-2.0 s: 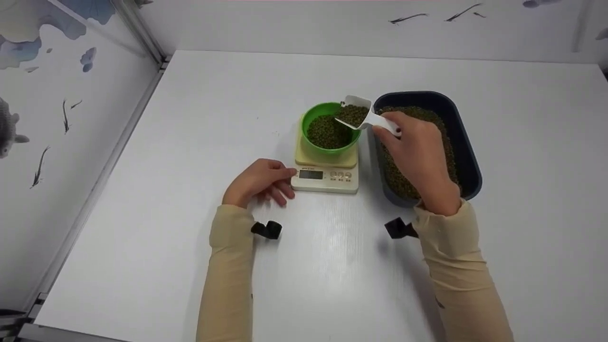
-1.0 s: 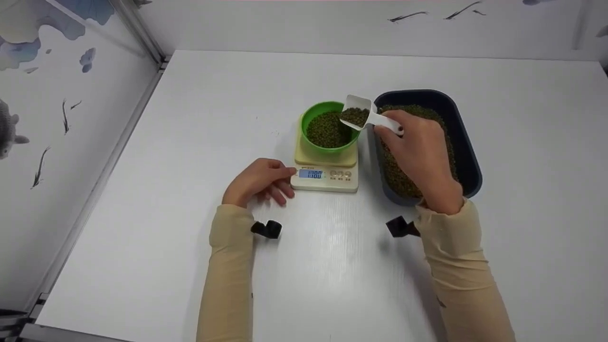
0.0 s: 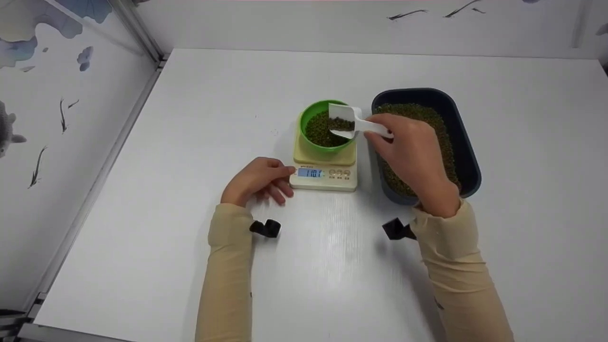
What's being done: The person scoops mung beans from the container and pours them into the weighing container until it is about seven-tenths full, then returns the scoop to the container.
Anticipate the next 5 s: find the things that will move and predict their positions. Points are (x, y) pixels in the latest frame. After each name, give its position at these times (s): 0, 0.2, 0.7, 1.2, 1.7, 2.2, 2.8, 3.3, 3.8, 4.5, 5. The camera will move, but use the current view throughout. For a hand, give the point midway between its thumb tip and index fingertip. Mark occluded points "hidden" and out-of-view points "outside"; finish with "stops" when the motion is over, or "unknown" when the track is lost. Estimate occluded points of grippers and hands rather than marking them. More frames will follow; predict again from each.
white plastic scoop: (351, 123) (345, 123) (353, 122) (351, 119) (346, 122) (344, 122) (346, 115) (351, 112) (395, 100) (413, 110) (435, 129)
right hand: (369, 130) (364, 131) (372, 131) (376, 132) (376, 135) (379, 131) (380, 125) (386, 125) (411, 109) (432, 119) (454, 129)

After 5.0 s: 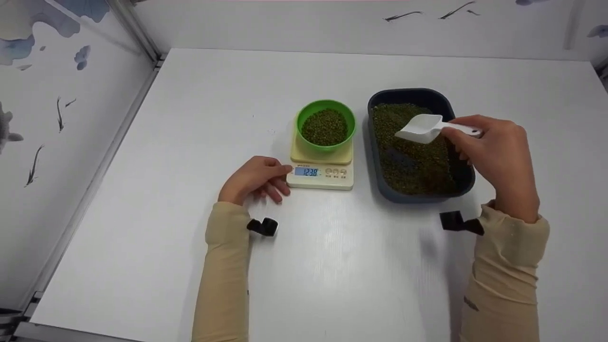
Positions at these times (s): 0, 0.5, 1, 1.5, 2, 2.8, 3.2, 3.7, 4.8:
white plastic scoop: (429, 128) (442, 140) (449, 143) (435, 145) (412, 142) (407, 146) (407, 146) (410, 142) (420, 123)
right hand: (448, 129) (460, 138) (469, 141) (454, 144) (428, 146) (417, 164) (418, 161) (421, 156) (433, 140)

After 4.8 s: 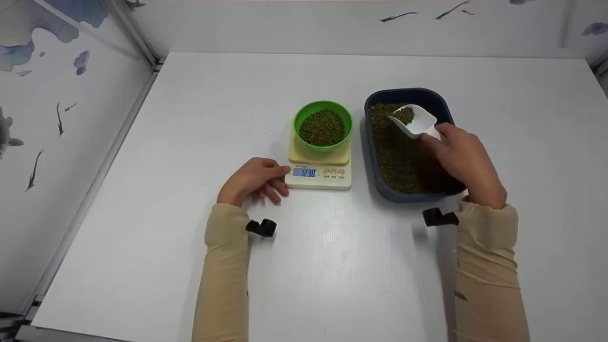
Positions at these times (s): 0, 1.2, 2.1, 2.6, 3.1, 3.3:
white plastic scoop: (416, 123) (419, 99) (417, 97) (403, 102) (379, 112) (370, 115)
right hand: (430, 139) (432, 120) (428, 120) (418, 121) (396, 127) (390, 128)

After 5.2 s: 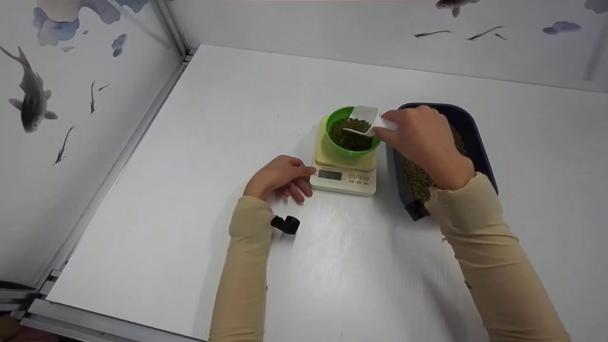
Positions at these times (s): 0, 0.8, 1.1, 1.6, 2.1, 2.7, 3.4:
white plastic scoop: (365, 122) (373, 124) (374, 121) (371, 117) (367, 111) (363, 109) (371, 100)
right hand: (381, 128) (389, 130) (396, 132) (395, 127) (397, 124) (391, 131) (396, 128)

